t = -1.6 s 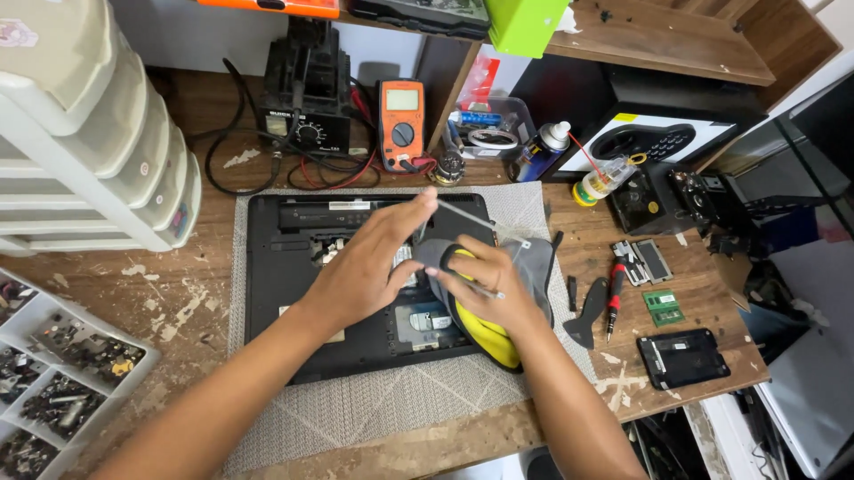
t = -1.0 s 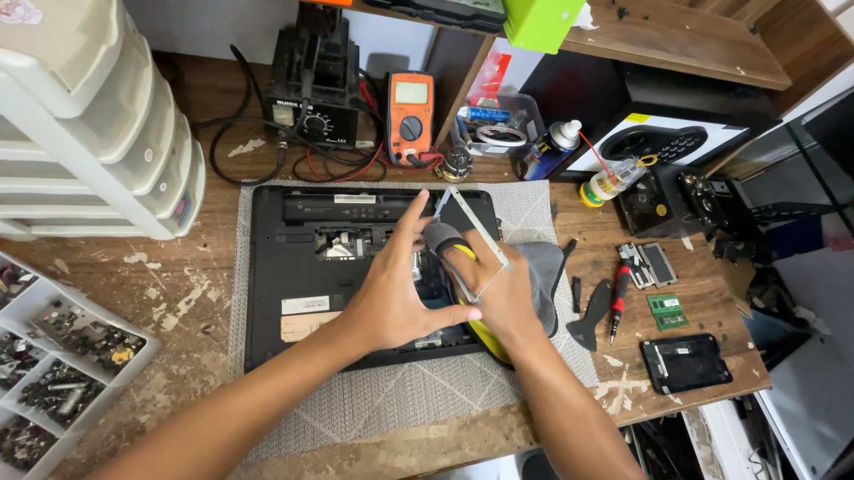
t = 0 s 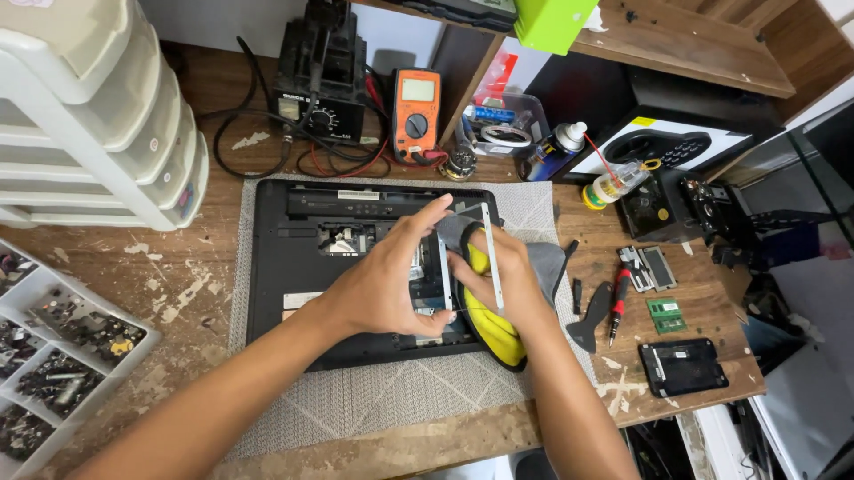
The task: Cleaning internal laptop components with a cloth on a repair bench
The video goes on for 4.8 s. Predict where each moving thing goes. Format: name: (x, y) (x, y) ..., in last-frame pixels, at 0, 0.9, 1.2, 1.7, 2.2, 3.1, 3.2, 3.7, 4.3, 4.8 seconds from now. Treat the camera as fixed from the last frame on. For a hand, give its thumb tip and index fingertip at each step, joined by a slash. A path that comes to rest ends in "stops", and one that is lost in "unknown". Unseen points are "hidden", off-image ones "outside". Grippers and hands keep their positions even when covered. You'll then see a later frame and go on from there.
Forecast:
yellow and gray cloth: (499, 291) (500, 304) (498, 305) (501, 306) (513, 308) (487, 310) (488, 307) (492, 299) (490, 295) (488, 302)
silver metal hard drive bracket: (470, 256) (448, 239) (449, 242) (446, 242) (443, 238) (447, 252) (454, 260) (450, 249) (448, 249) (443, 240)
left hand: (445, 324)/(448, 198) (426, 289)/(431, 178) (427, 282)/(442, 190) (424, 285)/(437, 193) (424, 284)/(428, 185) (424, 312)/(434, 189) (424, 325)/(442, 206) (433, 314)/(438, 189) (427, 310)/(433, 198) (424, 297)/(426, 192)
right hand: (453, 255)/(468, 260) (446, 296)/(472, 301) (454, 300)/(480, 298) (445, 309)/(468, 309) (482, 312)/(478, 299) (436, 289)/(446, 295) (441, 278)/(456, 286) (457, 252)/(472, 263) (456, 248)/(474, 255) (444, 265)/(443, 263)

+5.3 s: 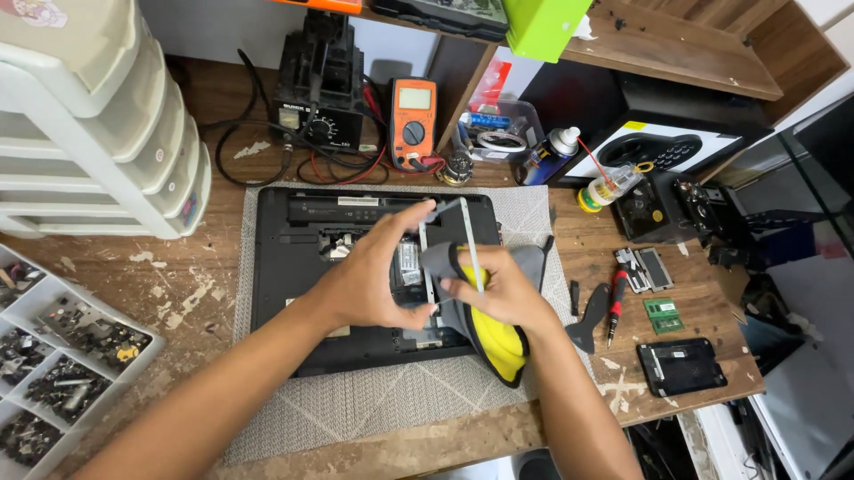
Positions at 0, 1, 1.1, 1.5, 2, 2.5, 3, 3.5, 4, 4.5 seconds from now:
yellow and gray cloth: (488, 307) (497, 312) (496, 311) (489, 309) (490, 307) (489, 306) (491, 308) (493, 312) (580, 235) (540, 217)
silver metal hard drive bracket: (448, 253) (441, 243) (450, 235) (452, 231) (452, 270) (442, 273) (456, 278) (449, 280) (454, 268) (446, 261)
left hand: (427, 314)/(433, 201) (410, 274)/(438, 208) (415, 273)/(430, 195) (436, 292)/(412, 182) (424, 296)/(442, 210) (427, 290)/(438, 209) (431, 294)/(445, 214) (427, 288)/(449, 224) (426, 289)/(443, 219) (420, 284)/(442, 215)
right hand: (440, 285)/(460, 292) (466, 291)/(467, 298) (464, 288)/(464, 294) (439, 285)/(457, 298) (446, 273)/(461, 274) (447, 275)/(456, 272) (447, 275)/(457, 277) (450, 289)/(438, 288) (615, 199)/(609, 203) (557, 217)/(554, 229)

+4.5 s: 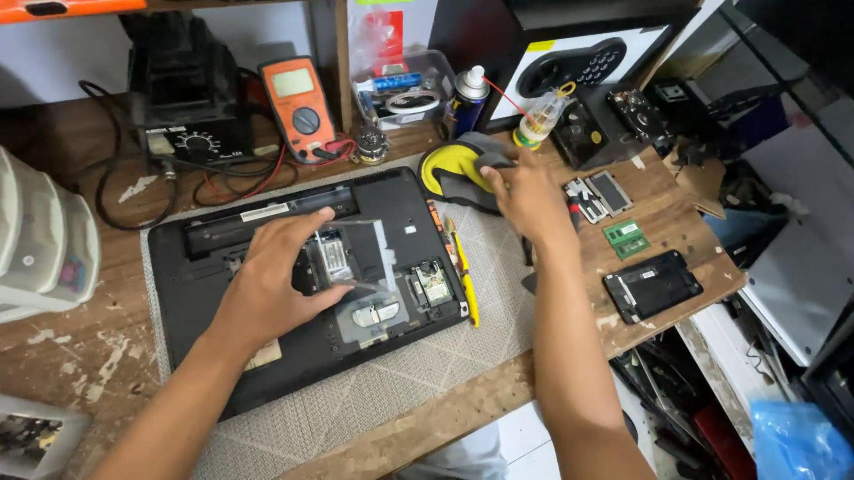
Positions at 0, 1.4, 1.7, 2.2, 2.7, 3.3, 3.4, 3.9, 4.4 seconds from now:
silver metal hard drive bracket: (356, 256) (383, 254) (439, 276) (643, 296) (667, 295) (665, 278) stops
left hand: (341, 285)/(330, 210) (357, 294)/(345, 222) (422, 316)/(416, 239) (628, 326)/(635, 253) (658, 329)/(658, 263) (655, 323)/(660, 257) (659, 326)/(662, 257) (547, 306)/(552, 242) (358, 299)/(360, 268)
right hand: (482, 171)/(487, 183) (386, 287)/(363, 219) (456, 315)/(447, 234) (650, 328)/(658, 259) (685, 318)/(661, 260) (694, 303)/(662, 256) (669, 322)/(649, 259) (541, 268)/(547, 264) (429, 255)/(427, 238)

